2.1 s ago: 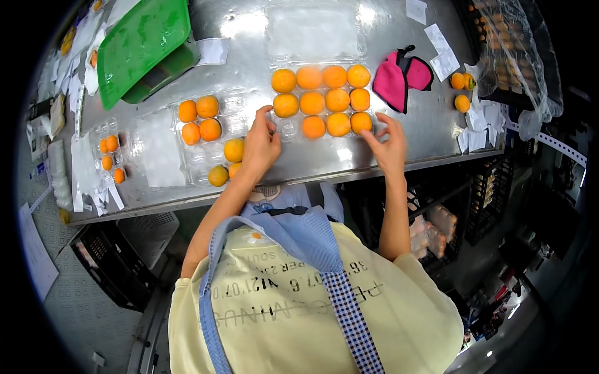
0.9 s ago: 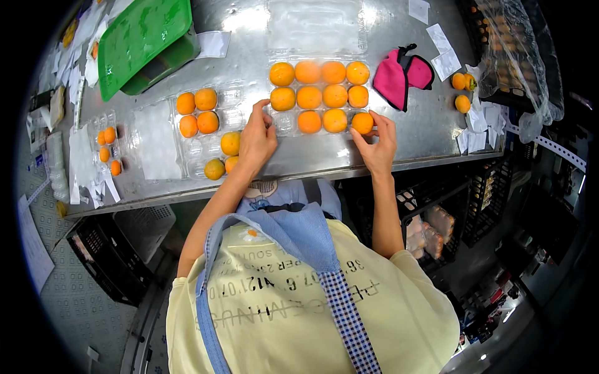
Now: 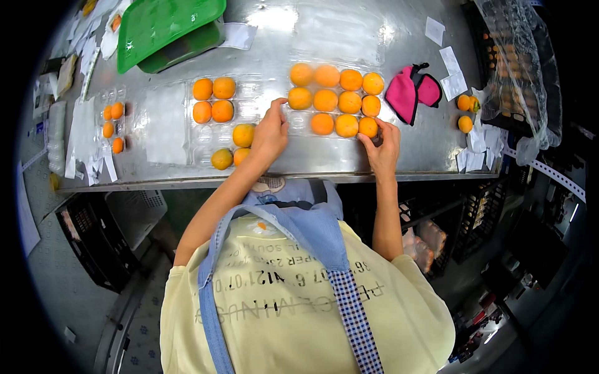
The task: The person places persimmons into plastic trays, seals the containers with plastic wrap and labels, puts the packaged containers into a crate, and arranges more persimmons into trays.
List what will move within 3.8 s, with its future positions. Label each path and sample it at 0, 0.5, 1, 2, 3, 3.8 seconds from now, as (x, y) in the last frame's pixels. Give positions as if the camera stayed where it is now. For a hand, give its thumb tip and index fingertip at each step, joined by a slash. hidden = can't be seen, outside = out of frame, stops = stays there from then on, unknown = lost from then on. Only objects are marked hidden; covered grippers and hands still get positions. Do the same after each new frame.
yellow-orange persimmon: (301, 75) (301, 75) (314, 75) (278, 103) (306, 71) (302, 75)
left hand: (286, 126)/(286, 102) (284, 137)/(282, 111) (278, 139)/(280, 117) (275, 118)/(259, 101) (274, 123)/(274, 112) (189, 150)/(187, 142)
right hand: (362, 136)/(378, 121) (316, 92)/(327, 71) (307, 88)/(313, 61) (276, 121)/(272, 89) (301, 81)/(304, 58) (266, 133)/(264, 122)

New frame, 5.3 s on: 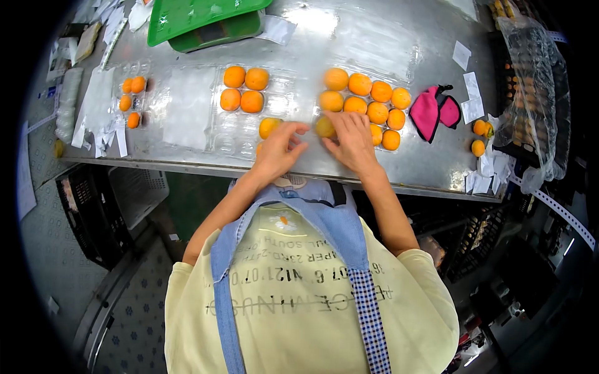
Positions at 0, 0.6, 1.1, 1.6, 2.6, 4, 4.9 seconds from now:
greenish-yellow persimmon: (326, 126) (327, 125) (344, 119) (477, 151) (465, 159) stops
pink and black fabric pouch: (432, 111) (432, 111) (432, 111) (432, 111) (420, 146) (454, 89) (453, 93)
left hand: (303, 146)/(306, 129) (304, 149)/(307, 135) (304, 150)/(306, 136) (317, 156)/(321, 145) (461, 349)/(469, 332) (394, 310)/(411, 298) (205, 150)/(200, 139)
right hand: (329, 138)/(329, 115) (338, 134)/(338, 110) (342, 133)/(356, 109) (473, 149)/(479, 153) (419, 160)/(419, 147) (451, 95)/(456, 86) (277, 112)/(276, 96)

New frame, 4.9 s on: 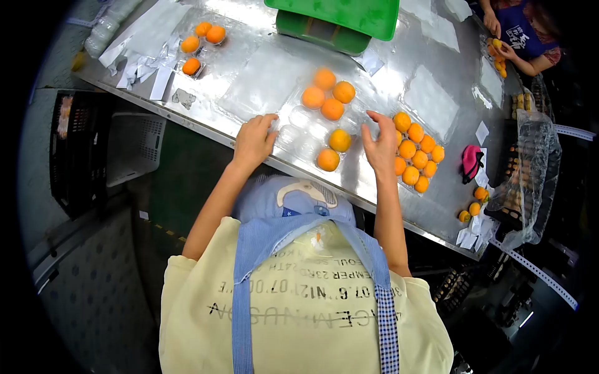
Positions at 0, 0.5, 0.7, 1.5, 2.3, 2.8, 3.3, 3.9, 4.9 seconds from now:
blemished orange persimmon: (314, 97) (314, 97) (314, 97) (308, 99) (314, 112) (315, 119) (369, 122) hidden hidden
left hand: (275, 132)/(275, 118) (275, 129)/(275, 114) (276, 114)/(277, 98) (306, 106)/(304, 78) (308, 117)/(311, 89) (315, 123)/(318, 98) (320, 133)/(323, 101) (312, 117)/(317, 105) (300, 105)/(306, 98)
right hand: (366, 128)/(371, 115) (345, 109)/(351, 98) (333, 109)/(343, 95) (319, 95)/(316, 89) (313, 123)/(324, 92) (324, 118)/(334, 95) (385, 118)/(381, 113) (461, 119)/(462, 113) (327, 120)/(336, 97)

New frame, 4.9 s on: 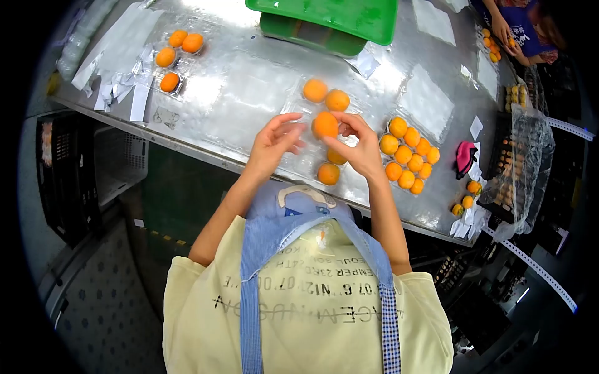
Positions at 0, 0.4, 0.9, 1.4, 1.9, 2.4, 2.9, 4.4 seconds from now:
deep orange persimmon: (325, 125) (320, 136) (321, 137) (321, 141) (312, 128) (320, 141) (322, 146) (344, 160)
left hand: (296, 130)/(301, 118) (308, 131)/(321, 117) (319, 154)/(324, 115) (322, 157)/(324, 124) (296, 113)/(321, 112) (313, 124)/(331, 130) (313, 134)/(330, 136) (344, 161)/(346, 149)
right hand: (325, 143)/(334, 115) (319, 142)/(326, 126) (359, 121)/(343, 130) (330, 128)/(329, 132) (342, 127)/(335, 127) (322, 158)/(330, 126) (322, 163)/(330, 131) (345, 176)/(354, 145)

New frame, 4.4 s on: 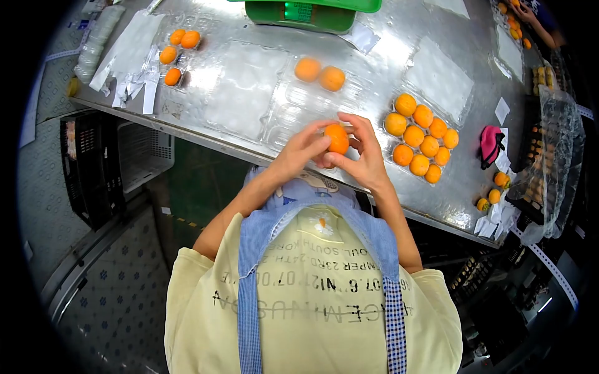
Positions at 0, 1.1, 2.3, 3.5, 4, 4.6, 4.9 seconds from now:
orange persimmon: (308, 69) (308, 69) (299, 57) (376, 152) (385, 148) stops
left hand: (327, 138)/(334, 126) (297, 147)/(298, 141) (302, 73)/(295, 47) (363, 171)/(377, 144) (356, 163)/(364, 148) (359, 162)/(366, 147) (370, 151)/(370, 138)
right hand: (330, 155)/(341, 121) (557, 210)/(557, 219) (469, 195)/(470, 190) (372, 168)/(389, 149) (390, 161)/(397, 146) (412, 161)/(421, 148) (472, 148)/(477, 144)

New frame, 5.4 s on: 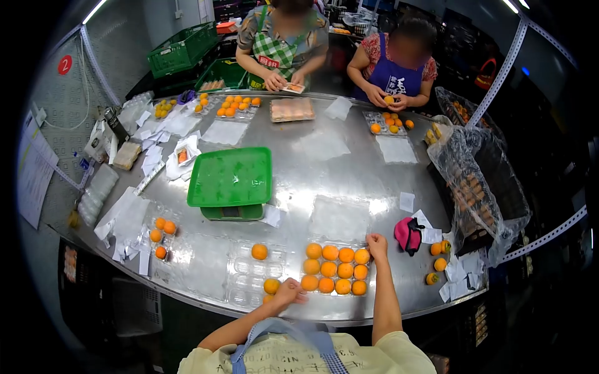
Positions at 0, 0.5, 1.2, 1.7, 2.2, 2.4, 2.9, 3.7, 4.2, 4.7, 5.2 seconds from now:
orange persimmon: (358, 287) (363, 304) (255, 223) (251, 195) (250, 193) (250, 193) (250, 193) (250, 193) (253, 195) (260, 201) (349, 296)
yellow-orange persimmon: (314, 251) (312, 254) (200, 182) (203, 167) (205, 168) (205, 168) (205, 168) (205, 168) (203, 168) (202, 164) (300, 246)
orange persimmon: (310, 282) (303, 287) (198, 217) (202, 194) (199, 197) (199, 197) (199, 197) (199, 197) (204, 198) (202, 200) (295, 280)
clear plastic clamshell tray: (337, 263) (339, 271) (224, 195) (222, 175) (225, 175) (225, 175) (225, 175) (224, 175) (229, 176) (233, 177) (326, 266)
left hand: (301, 287)/(299, 286) (292, 289)/(290, 287) (187, 221)/(186, 220) (191, 197)/(191, 197) (182, 209)/(181, 205) (180, 226)/(180, 222) (192, 253)/(193, 249) (183, 206)/(183, 200) (193, 189)/(195, 194) (190, 190)/(194, 195) (286, 269)/(285, 273)
right hand: (368, 235)/(368, 238) (384, 241)/(383, 240) (261, 152)/(263, 154) (251, 140)/(253, 142) (259, 155)/(264, 154) (278, 165)/(281, 164) (278, 180)/(280, 179) (259, 155)/(263, 156) (252, 149)/(256, 156) (262, 140)/(265, 148) (366, 243)/(365, 250)

